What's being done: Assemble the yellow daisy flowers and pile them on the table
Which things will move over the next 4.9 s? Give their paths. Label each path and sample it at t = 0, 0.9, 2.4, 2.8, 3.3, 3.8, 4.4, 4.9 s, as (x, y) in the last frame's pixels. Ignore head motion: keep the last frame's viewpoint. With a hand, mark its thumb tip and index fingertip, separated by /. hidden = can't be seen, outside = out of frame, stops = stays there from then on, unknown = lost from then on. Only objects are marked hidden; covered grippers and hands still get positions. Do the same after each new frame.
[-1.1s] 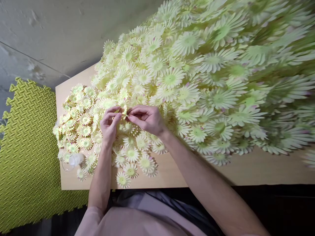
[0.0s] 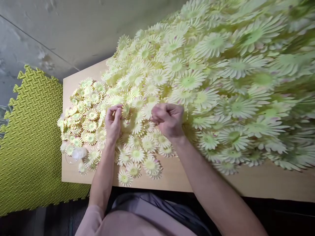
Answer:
stack of yellow daisy petal layers: (126, 110) (131, 111) (132, 110) (136, 115) (134, 115) (135, 113) (136, 113) (132, 112)
left hand: (120, 110)/(120, 112) (125, 111)/(126, 112) (123, 111)/(124, 111) (130, 116)/(130, 120) (129, 115)/(129, 119) (130, 116)/(129, 121) (131, 116)/(128, 121) (126, 111)/(127, 111)
right hand: (151, 111)/(162, 121) (141, 114)/(148, 114) (140, 116)/(146, 116) (132, 127)/(140, 120) (132, 124)/(143, 116) (131, 125)/(138, 118) (134, 121)/(138, 119) (138, 116)/(136, 116)

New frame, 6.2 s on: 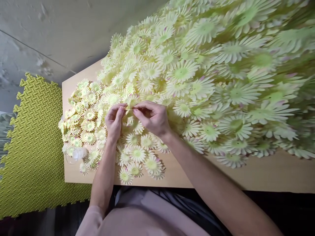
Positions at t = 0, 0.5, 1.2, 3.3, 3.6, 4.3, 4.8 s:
stack of yellow daisy petal layers: (130, 105) (128, 105) (127, 113) (115, 114) (118, 116) (128, 120) (126, 123)
left hand: (123, 108)/(124, 108) (119, 106)/(121, 106) (120, 117)/(122, 116) (108, 117)/(109, 117) (112, 119)/(113, 118) (123, 123)/(125, 124) (123, 124)/(121, 121)
right hand: (133, 112)/(133, 112) (149, 99)/(147, 108) (129, 118)/(131, 119) unknown

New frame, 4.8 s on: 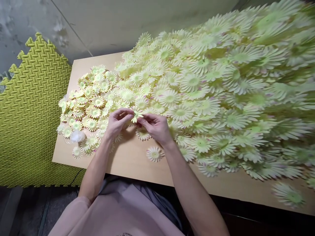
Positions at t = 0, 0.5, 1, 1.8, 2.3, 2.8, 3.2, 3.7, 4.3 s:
stack of yellow daisy petal layers: (136, 116) (137, 120) (139, 125) (138, 114) (140, 114) (143, 116) (142, 115) (128, 110) (142, 127)
left hand: (134, 116)/(132, 113) (138, 123)/(134, 110) (137, 118)/(138, 121) (132, 112)/(131, 114) (134, 112)/(132, 115) (140, 115)/(138, 121) (136, 112)/(134, 118) (127, 108)/(126, 112) (143, 121)/(143, 122)
right hand: (137, 120)/(136, 120) (138, 126)/(138, 126) (140, 126)/(141, 126) (158, 109)/(159, 118) (153, 117)/(158, 125) (144, 121)/(144, 123) (153, 118)/(153, 122) unknown

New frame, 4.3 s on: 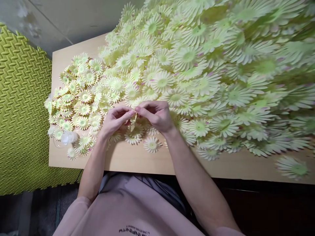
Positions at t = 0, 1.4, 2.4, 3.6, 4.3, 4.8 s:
stack of yellow daisy petal layers: (134, 120) (127, 113) (131, 110) (131, 107) (129, 110) (132, 109)
left hand: (134, 113)/(134, 114) (123, 103)/(123, 100) (132, 110)/(129, 107) (129, 111)/(127, 107) (129, 110)/(125, 106) (132, 112)/(130, 109)
right hand: (136, 110)/(140, 117) (138, 115)/(140, 117) (131, 115)/(131, 113) (134, 111)/(132, 111) (131, 115)/(131, 112) (133, 112)/(132, 114)

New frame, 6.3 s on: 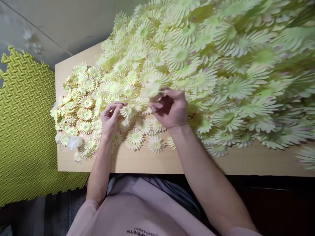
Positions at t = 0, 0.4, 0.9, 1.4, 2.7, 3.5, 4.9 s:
stack of yellow daisy petal layers: (128, 111) (125, 109) (129, 109) (132, 107) hidden hidden hidden
yellow daisy petal layer: (154, 89) (157, 81) hidden hidden hidden hidden hidden
left hand: (121, 106)/(121, 108) (120, 106)/(121, 106) (126, 108)/(127, 108) (130, 112)/(131, 112) (88, 112)/(105, 106) (101, 105)/(103, 99) (106, 106)/(105, 101)
right hand: (166, 88)/(164, 99) (156, 95)/(152, 113) (130, 116)/(129, 113) (131, 115)/(130, 112) (120, 109)/(113, 97) (127, 93)/(125, 75) (116, 103)/(115, 100)

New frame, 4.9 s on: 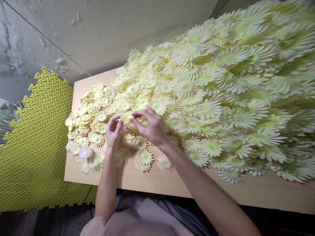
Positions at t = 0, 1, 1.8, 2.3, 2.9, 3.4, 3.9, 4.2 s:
small yellow daisy flower: hidden hidden hidden (141, 125) (139, 128) (115, 120) hidden hidden
left hand: (122, 121)/(121, 117) (138, 129)/(134, 123) (138, 129)/(133, 133) (137, 129)/(135, 129) (139, 132)/(136, 125) (114, 120)/(113, 118) (134, 126)/(131, 119) (140, 129)/(136, 122)
right hand: (131, 120)/(130, 117) (146, 119)/(146, 117) (142, 125)/(143, 120) (143, 125)/(146, 119) (141, 133)/(142, 126) (145, 127)/(147, 119) (140, 124)/(140, 123) (142, 124)/(142, 118)

